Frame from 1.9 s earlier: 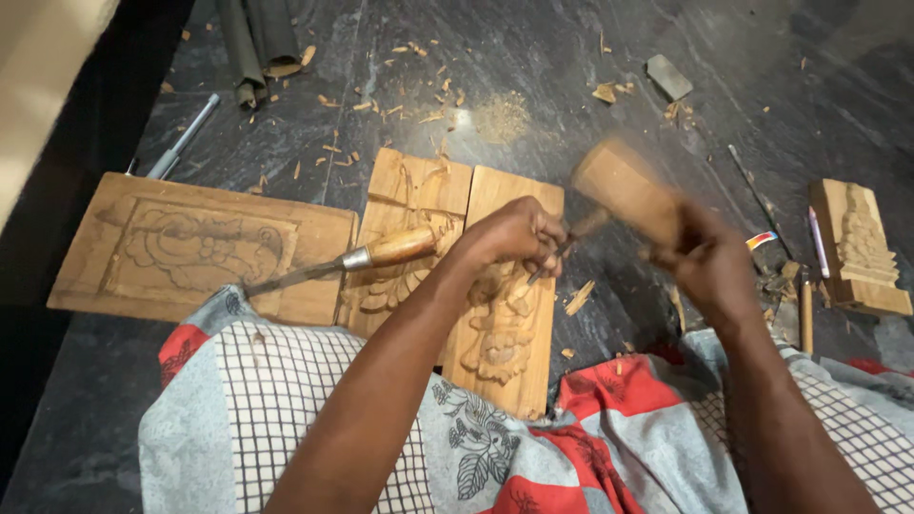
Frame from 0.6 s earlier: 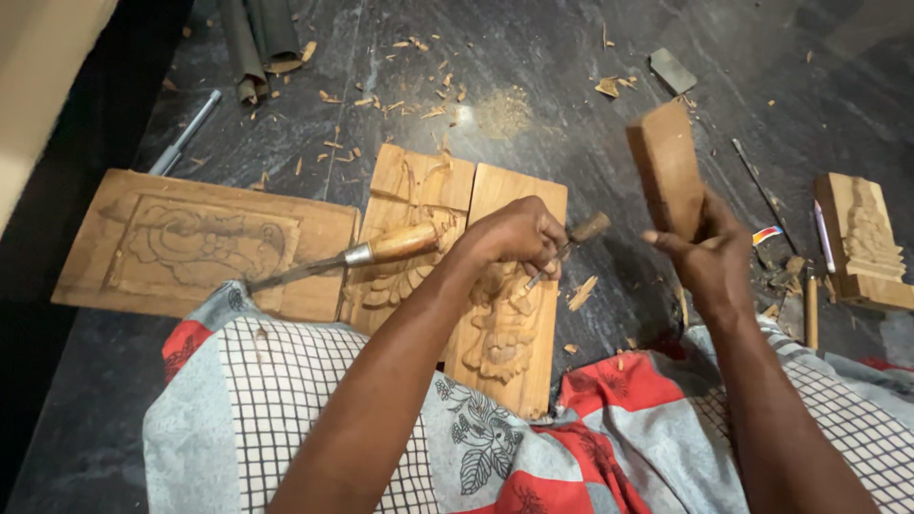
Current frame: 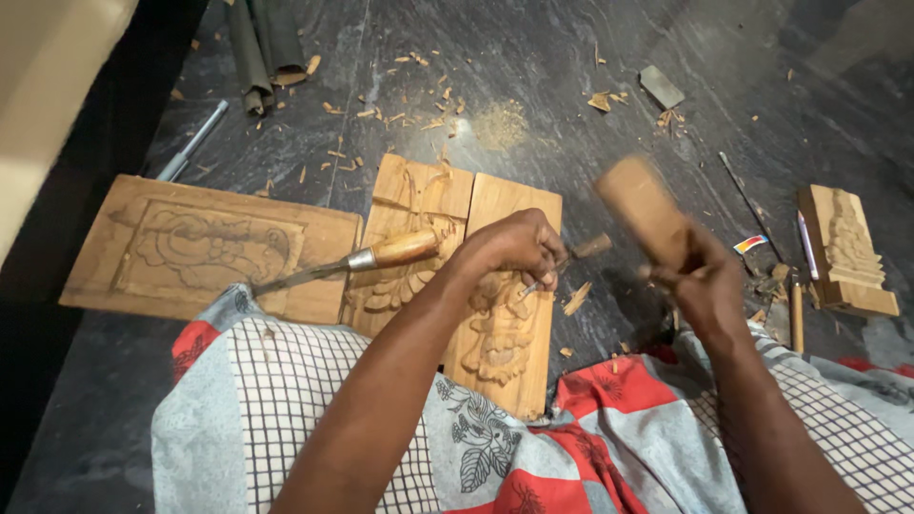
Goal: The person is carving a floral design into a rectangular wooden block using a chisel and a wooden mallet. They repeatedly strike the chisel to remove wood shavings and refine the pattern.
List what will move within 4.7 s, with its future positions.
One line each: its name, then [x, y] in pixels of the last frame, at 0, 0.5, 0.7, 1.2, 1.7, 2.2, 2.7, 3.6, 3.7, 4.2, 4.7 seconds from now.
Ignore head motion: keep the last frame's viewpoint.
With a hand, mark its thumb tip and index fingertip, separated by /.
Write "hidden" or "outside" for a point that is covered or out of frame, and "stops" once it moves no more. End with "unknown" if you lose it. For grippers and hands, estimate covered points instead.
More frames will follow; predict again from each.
wooden block mallet: [650, 218] [671, 238] [713, 240] [705, 229] [645, 236] [632, 252] [682, 230] [678, 205] [674, 207] [662, 199] [631, 216]
small chisel with dark wooden handle: [566, 261] [556, 259] [553, 218] [558, 247] [568, 261] [562, 272] [556, 244] [557, 241] [555, 242] [559, 243] [560, 248]
left hand: [548, 277]/[559, 270] [542, 275]/[557, 272] [541, 242]/[550, 234] [543, 261]/[553, 258] [549, 274]/[561, 269] [550, 280]/[554, 275] [541, 257]/[553, 252] [546, 261]/[556, 250] [544, 261]/[557, 249] [545, 264]/[558, 253] [547, 264]/[552, 259]
right hand: [646, 273]/[668, 219] [657, 296]/[678, 251] [684, 286]/[709, 250] [674, 279]/[700, 240] [652, 283]/[681, 232] [637, 302]/[650, 251] [661, 280]/[686, 239] [653, 262]/[692, 211] [651, 261]/[691, 211] [647, 259]/[681, 204] [641, 259]/[661, 210]

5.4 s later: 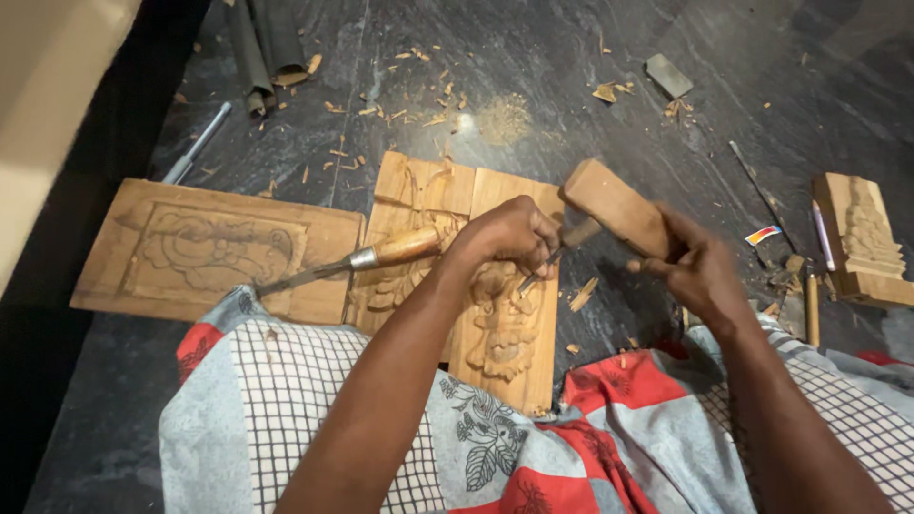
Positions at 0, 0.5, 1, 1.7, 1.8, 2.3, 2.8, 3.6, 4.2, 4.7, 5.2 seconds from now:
wooden block mallet: [623, 213] [661, 200] [668, 193] [665, 194] [665, 193] [634, 228] [631, 238] [680, 205] [730, 247] [758, 260] [767, 268]
small chisel with dark wooden handle: [557, 251] [554, 217] [550, 244] [554, 239] [558, 245] [564, 261] [561, 263] [556, 245] [498, 258] [505, 281] [509, 282]
left hand: [538, 264]/[551, 256] [540, 238]/[563, 219] [546, 246]/[558, 236] [550, 247]/[566, 237] [551, 253]/[573, 243] [551, 264]/[571, 259] [551, 268]/[570, 266] [543, 255]/[570, 242] [512, 266]/[503, 257] [520, 285]/[523, 285] [522, 285]/[524, 283]
right hand: [638, 256]/[653, 206] [648, 256]/[679, 202] [654, 251]/[685, 197] [652, 252]/[686, 198] [652, 252]/[684, 199] [643, 274]/[662, 225] [639, 284]/[656, 235] [658, 257]/[689, 212] [696, 309]/[742, 252] [716, 321]/[775, 259] [723, 330]/[780, 273]

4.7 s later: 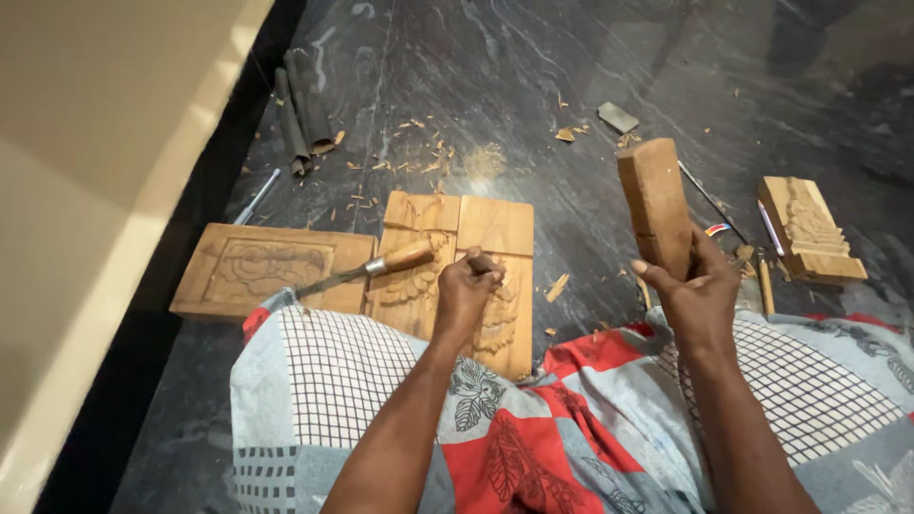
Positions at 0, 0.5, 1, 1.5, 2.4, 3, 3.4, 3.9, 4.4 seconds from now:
wooden block mallet: [657, 216] [663, 220] [661, 210] [558, 260] [643, 215] [619, 233] [609, 235] [606, 235] [612, 226]
small chisel with dark wooden handle: [484, 268] [487, 269] [500, 269] [506, 274] [517, 272] [478, 250] [487, 256] [492, 255] [505, 263]
left hand: [497, 271]/[498, 270] [498, 271]/[499, 269] [508, 275]/[510, 270] [507, 276]/[512, 265] [518, 270]/[519, 263] [490, 258]/[495, 257] [500, 261]/[504, 258] [501, 267]/[507, 261] [512, 268]/[516, 256]
right hand: [635, 267]/[672, 215] [640, 273]/[677, 224] [630, 268]/[678, 222] [601, 298]/[596, 239] [618, 274]/[695, 204] [612, 294]/[654, 223] [602, 295]/[645, 222] [599, 295]/[643, 221] [602, 286]/[654, 208]

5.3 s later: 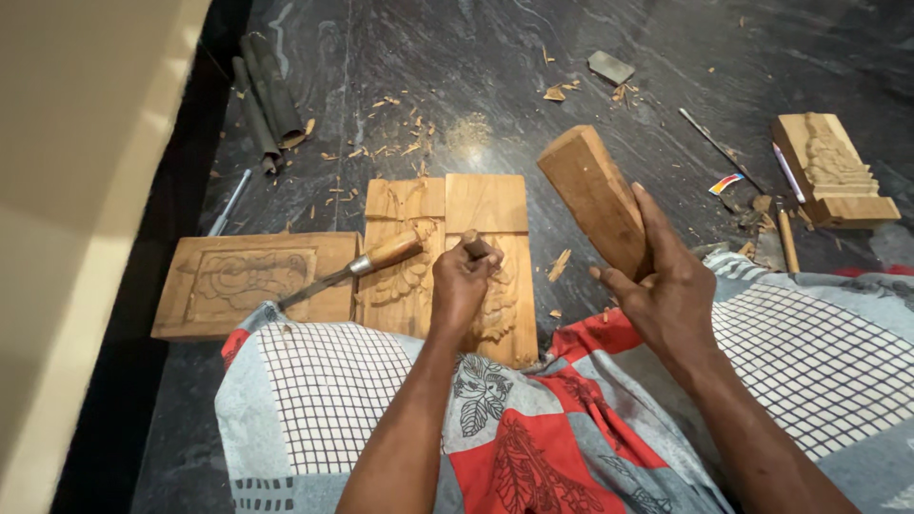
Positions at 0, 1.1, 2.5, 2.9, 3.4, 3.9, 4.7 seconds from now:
wooden block mallet: [598, 204] [593, 209] [597, 208] [627, 190] [626, 185] [697, 134] [606, 203]
small chisel with dark wooden handle: [480, 251] [469, 244] [492, 229] [513, 237] [502, 232] [510, 236] [481, 231]
left hand: [495, 257]/[499, 253] [483, 250]/[489, 242] [500, 243]/[503, 241] [514, 254]/[511, 241] [505, 252]/[505, 244] [511, 256]/[508, 245] [495, 242]/[497, 239]
right hand: [595, 275]/[643, 184] [595, 276]/[635, 189] [595, 277]/[639, 192] [602, 261]/[669, 175] [610, 263]/[658, 186] [621, 224]/[701, 143] [601, 273]/[643, 190]

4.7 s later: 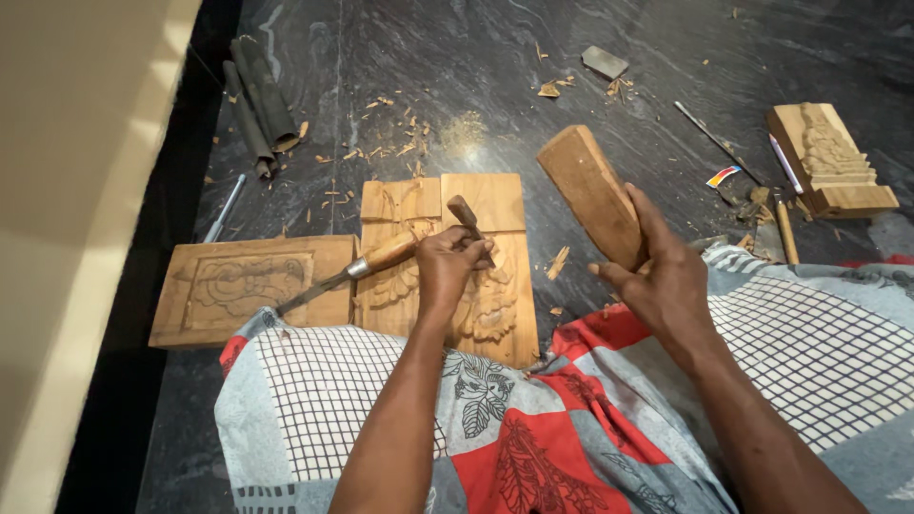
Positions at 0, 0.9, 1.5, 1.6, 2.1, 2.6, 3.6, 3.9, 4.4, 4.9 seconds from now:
wooden block mallet: [594, 198] [572, 100] [582, 192] [620, 203] [633, 201] [620, 197] [609, 201] [604, 202] [602, 206] [597, 146]
small chisel with dark wooden handle: [471, 230] [479, 241] [437, 224] [413, 219] [470, 203] [495, 212] [498, 211] [506, 218] [504, 222] [513, 229]
left hand: [486, 240]/[488, 238] [495, 250]/[489, 248] [456, 236]/[458, 231] [434, 224]/[432, 213] [482, 200]/[486, 193] [500, 213]/[510, 207] [503, 199]/[509, 179] [511, 196]/[523, 196] [517, 200]/[524, 199] [532, 212]/[536, 211]
right hand: [592, 270]/[631, 184] [554, 205]/[622, 94] [601, 260]/[608, 173] [618, 272]/[647, 190] [611, 250]/[625, 211] [602, 248]/[617, 207] [593, 251]/[608, 210] [592, 253]/[605, 214] [590, 254]/[604, 217] [590, 206]/[606, 148]

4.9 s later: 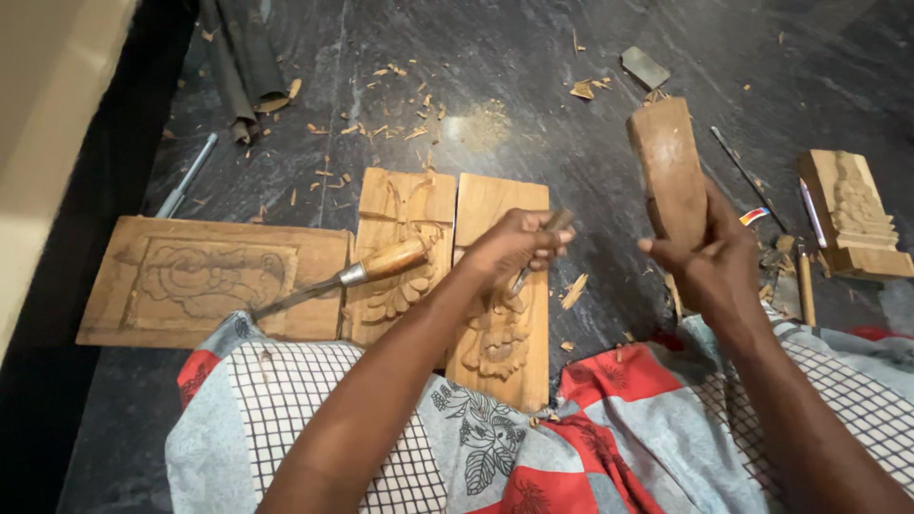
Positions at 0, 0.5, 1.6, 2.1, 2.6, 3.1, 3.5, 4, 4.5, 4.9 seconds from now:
wooden block mallet: [670, 181] [624, 221] [663, 213] [623, 253] [637, 271] [649, 263] [657, 262] [643, 300] [633, 310] [652, 301]
small chisel with dark wooden handle: [541, 250] [543, 256] [548, 255] [549, 269] [556, 272] [551, 262] [556, 269] [563, 281] [561, 285] [554, 268]
left hand: [569, 236]/[572, 234] [573, 246]/[577, 245] [576, 247]/[588, 244] [578, 267]/[588, 267] [576, 277]/[594, 280] [586, 254]/[601, 249] [582, 273]/[600, 266] [585, 294]/[591, 291] [588, 292]/[593, 292] [592, 268]/[604, 271]
right hand: [646, 249]/[678, 184] [621, 283]/[638, 214] [642, 272]/[673, 210] [628, 300]/[647, 238] [627, 329]/[650, 268] [629, 319]/[657, 260] [630, 322]/[666, 260] [613, 356]/[651, 292] [611, 362]/[636, 306] [619, 353]/[650, 301]

